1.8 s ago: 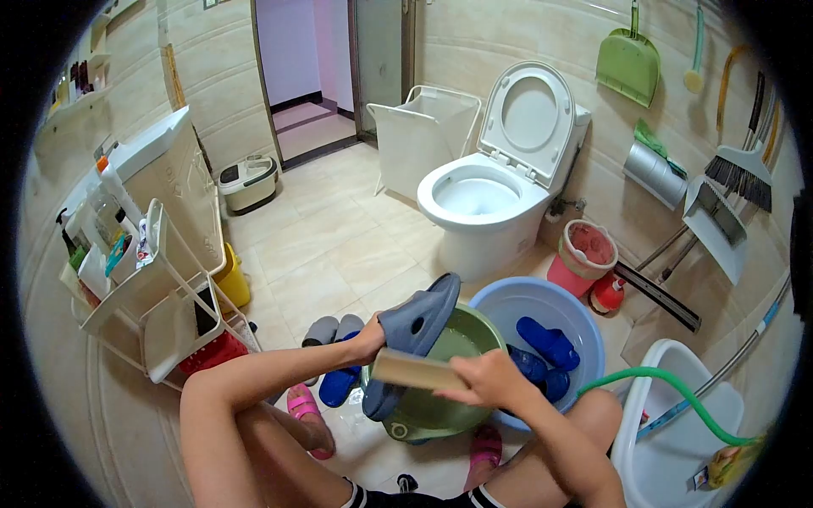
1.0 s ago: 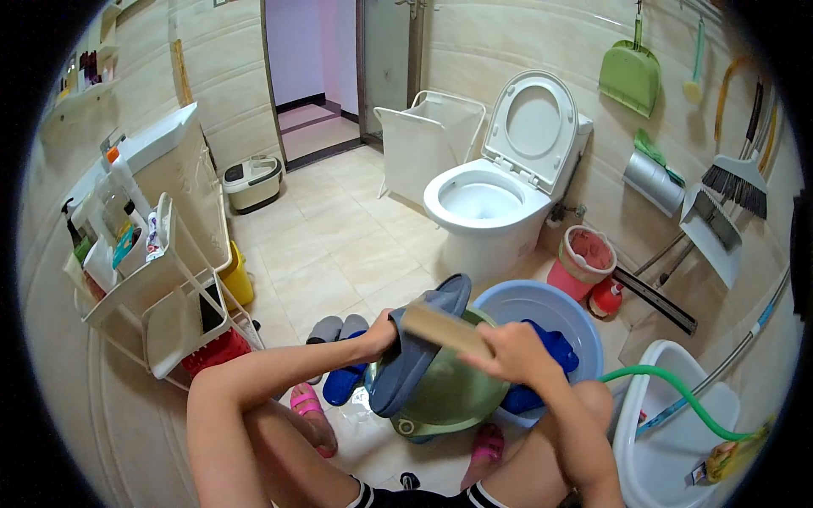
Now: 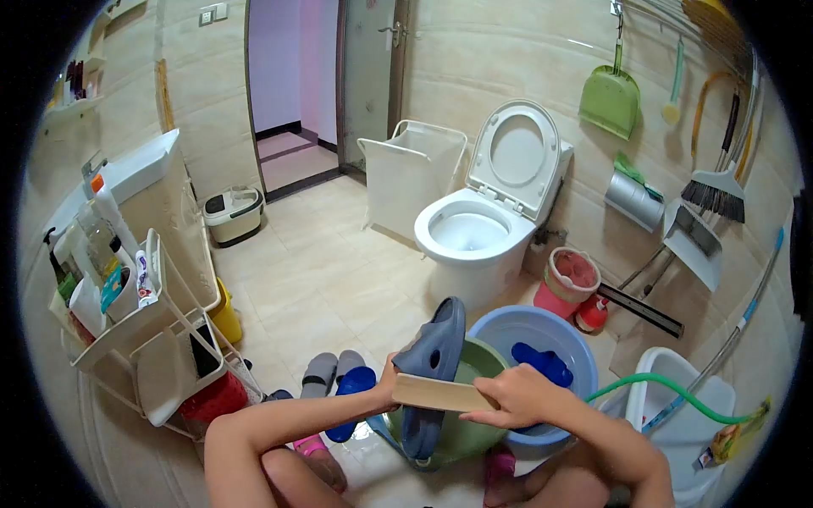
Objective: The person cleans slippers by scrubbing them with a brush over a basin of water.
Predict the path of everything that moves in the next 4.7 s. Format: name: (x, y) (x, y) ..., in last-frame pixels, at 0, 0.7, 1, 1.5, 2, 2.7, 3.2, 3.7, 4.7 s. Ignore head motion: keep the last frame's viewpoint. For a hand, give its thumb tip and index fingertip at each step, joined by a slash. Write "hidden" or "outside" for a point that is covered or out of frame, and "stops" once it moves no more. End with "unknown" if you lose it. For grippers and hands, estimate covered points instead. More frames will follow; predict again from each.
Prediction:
gray-blue slipper with bear patch: (429, 373) (422, 381) (421, 380) (416, 377) (431, 391) (430, 396) (423, 391) (420, 392) (415, 396)
wooden scrub brush: (443, 395) (463, 354) (463, 333) (448, 379) (455, 406) (456, 428) (450, 400) (454, 367) (434, 410)
left hand: (422, 357)/(432, 358) (423, 353)/(430, 340) (414, 350)/(424, 344) (416, 356)/(420, 345) (431, 374)/(438, 374) (424, 373)/(434, 370) (417, 369)/(425, 364) (413, 371)/(422, 367) (409, 379)/(417, 382)
right hand: (467, 419)/(493, 400) (484, 381)/(506, 365) (481, 369)/(503, 352) (474, 396)/(492, 374) (483, 420)/(505, 397) (488, 433)/(502, 409) (478, 414)/(498, 392) (481, 394)/(492, 374) (467, 416)/(475, 399)

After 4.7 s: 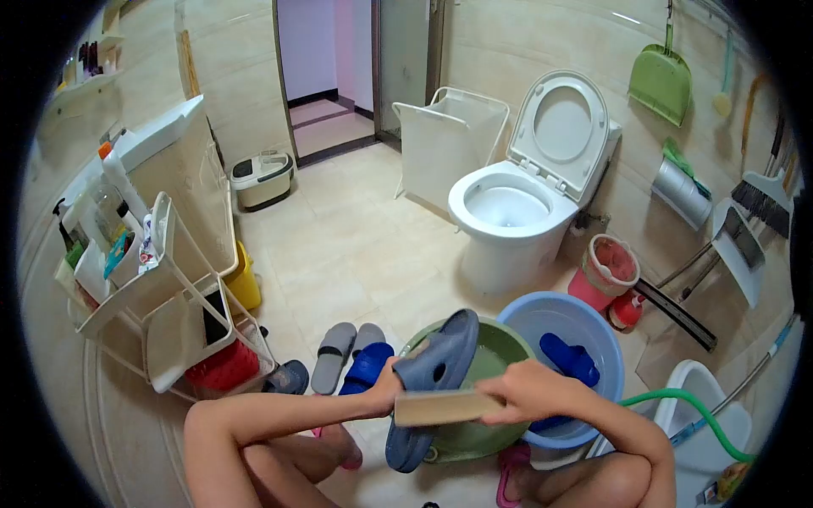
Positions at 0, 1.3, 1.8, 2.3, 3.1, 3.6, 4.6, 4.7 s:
wooden scrub brush: (446, 408) (466, 356) (453, 399) (462, 379) (454, 389) (454, 379) (470, 346) (473, 341)
left hand: (425, 366)/(434, 370) (415, 352)/(425, 358) (414, 350)/(423, 354) (417, 351)/(431, 356) (415, 347)/(425, 347) (415, 346)/(427, 351) stops
right hand: (482, 420)/(494, 400) (484, 384)/(497, 370) (479, 424)/(489, 398) (488, 406)/(498, 382) (484, 403)/(495, 378) (484, 406)/(492, 381) (492, 387)/(509, 365) (494, 375)/(513, 356)

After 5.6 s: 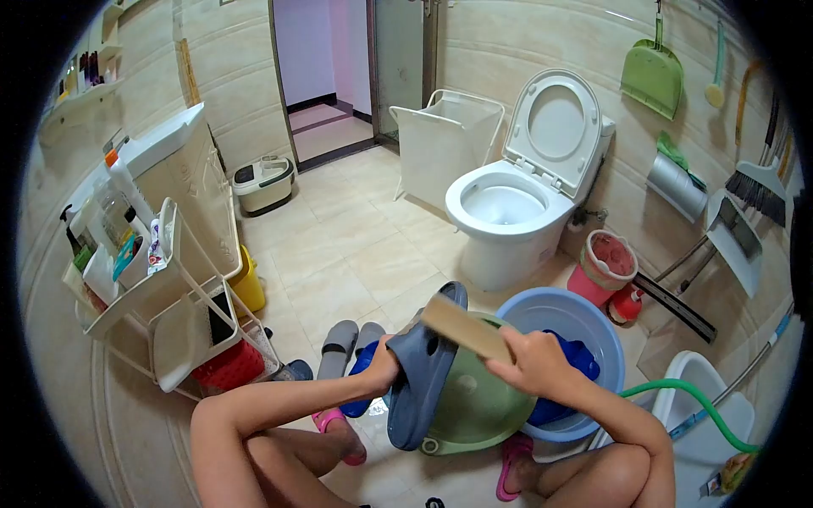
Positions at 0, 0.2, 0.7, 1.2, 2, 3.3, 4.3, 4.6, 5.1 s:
wooden scrub brush: (467, 329) (448, 370) (462, 348) (463, 343) (459, 376) (470, 362) (457, 385) (477, 330) (471, 341)
left hand: (415, 338)/(426, 347) (413, 342)/(422, 348) (415, 343)/(424, 351) (413, 344)/(424, 350) (415, 330)/(428, 321) (407, 340)/(420, 337) (416, 336)/(432, 334) (410, 338)/(424, 337) (418, 342)/(428, 342)
right hand: (487, 359)/(506, 342) (478, 394)/(491, 369) (487, 384)/(499, 362) (488, 376)/(502, 354) (489, 395)/(500, 376) (499, 376)/(512, 361) (485, 401)/(492, 380) (491, 367)/(507, 349) (496, 363)/(507, 343)

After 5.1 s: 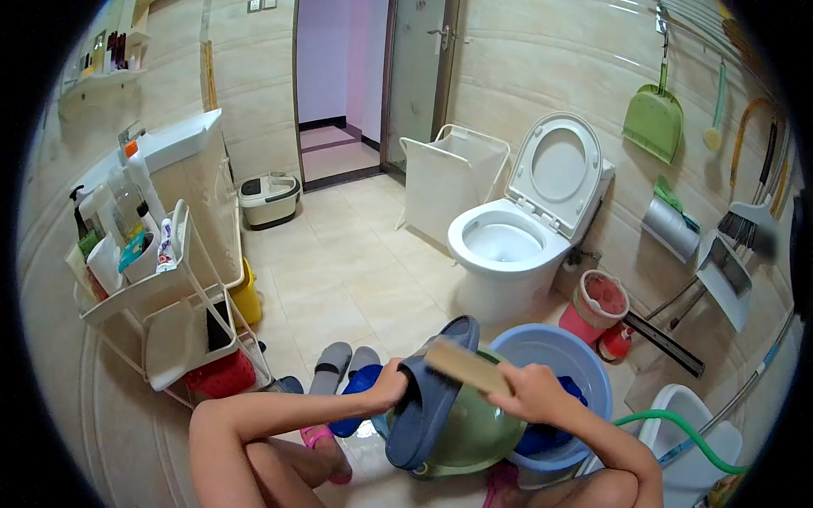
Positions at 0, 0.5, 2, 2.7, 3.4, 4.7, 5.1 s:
gray-blue slipper with bear patch: (428, 392) (423, 386) (438, 386) (442, 390) (437, 390) (449, 399) (458, 397)
wooden scrub brush: (469, 368) (461, 386) (473, 373) (486, 362) (477, 377) (474, 358) (483, 355)
left hand: (415, 367)/(424, 368) (411, 379)/(414, 362) (437, 391)/(423, 376) (439, 392)/(428, 375) (432, 395)/(421, 376) (425, 398)/(437, 386) (447, 403)/(463, 382)
right hand: (491, 390)/(502, 372) (482, 413)/(495, 392) (492, 405)/(501, 391) (499, 394)/(509, 383) (498, 402)/(506, 388) (492, 385)/(494, 374) (499, 381)/(498, 371)

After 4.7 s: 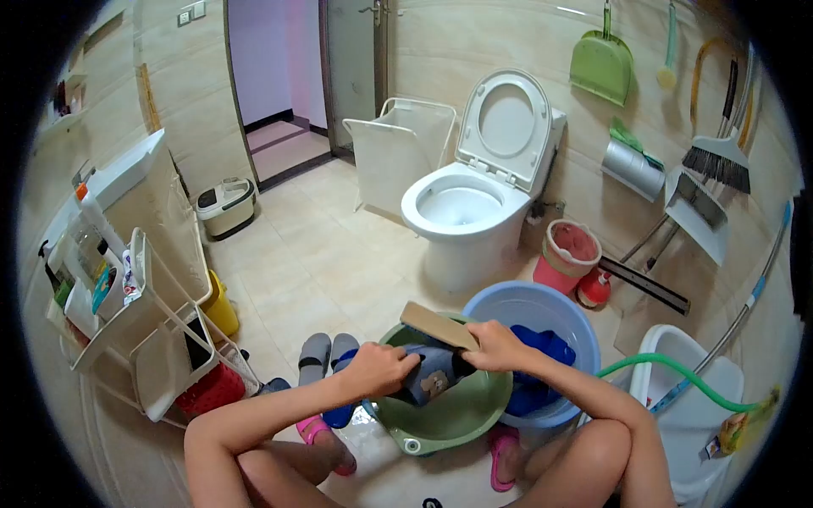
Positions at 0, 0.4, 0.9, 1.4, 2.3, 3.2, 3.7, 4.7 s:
gray-blue slipper with bear patch: (423, 373) (435, 369) (444, 348) (443, 359) (432, 346) (430, 360) (426, 354) (408, 346)
wooden scrub brush: (441, 328) (453, 322) (491, 297) (468, 292) (435, 347) (446, 342) (453, 298) (397, 353)
left hand: (399, 376)/(409, 361) (424, 377)/(436, 353) (417, 348)/(405, 336) (420, 385)/(424, 384) (419, 383)/(422, 377) (415, 403)/(420, 391) (410, 397)/(415, 386) (401, 395)/(398, 379)
right hand: (464, 352)/(465, 340) (474, 346)/(471, 336) (502, 328)/(494, 314) (486, 319)/(483, 301) (455, 367)/(478, 350) (464, 365)/(483, 352) (462, 331)/(483, 322) (422, 376)/(443, 357)

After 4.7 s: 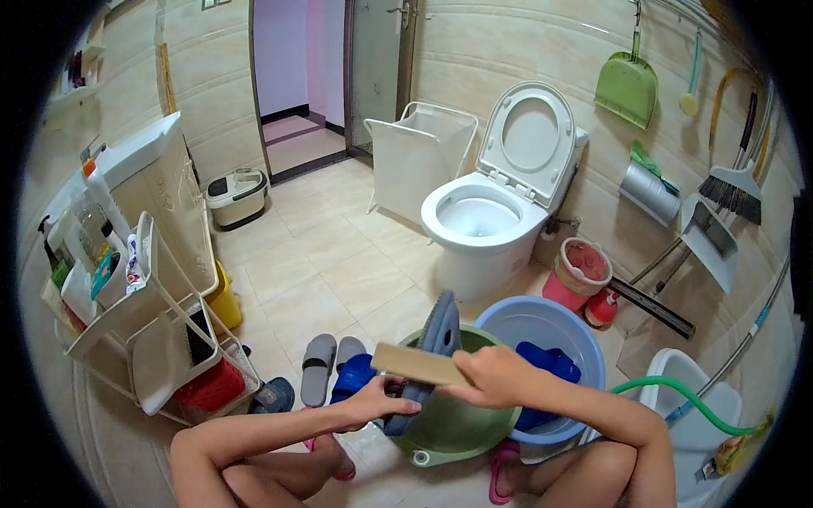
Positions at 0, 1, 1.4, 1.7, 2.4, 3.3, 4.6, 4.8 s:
gray-blue slipper with bear patch: (428, 358) (423, 356) (418, 362) (421, 368) (444, 370) (431, 362) (441, 378) (443, 382)
wooden scrub brush: (420, 366) (424, 379) (445, 338) (462, 316) (437, 396) (429, 379) (451, 378) (474, 329)
left hand: (419, 408)/(413, 391) (413, 401)/(408, 382) (411, 401)/(394, 377) (406, 405)/(402, 388) (418, 421)/(425, 400) (416, 408)/(421, 392) (432, 416)/(428, 406) (434, 413)/(430, 410)
right hand: (445, 391)/(466, 372) (448, 405)/(469, 385) (463, 359)/(493, 350) (474, 352)/(501, 343) (470, 411)/(491, 391) (456, 402)/(481, 385) (475, 402)/(495, 386) (486, 352)/(507, 349)

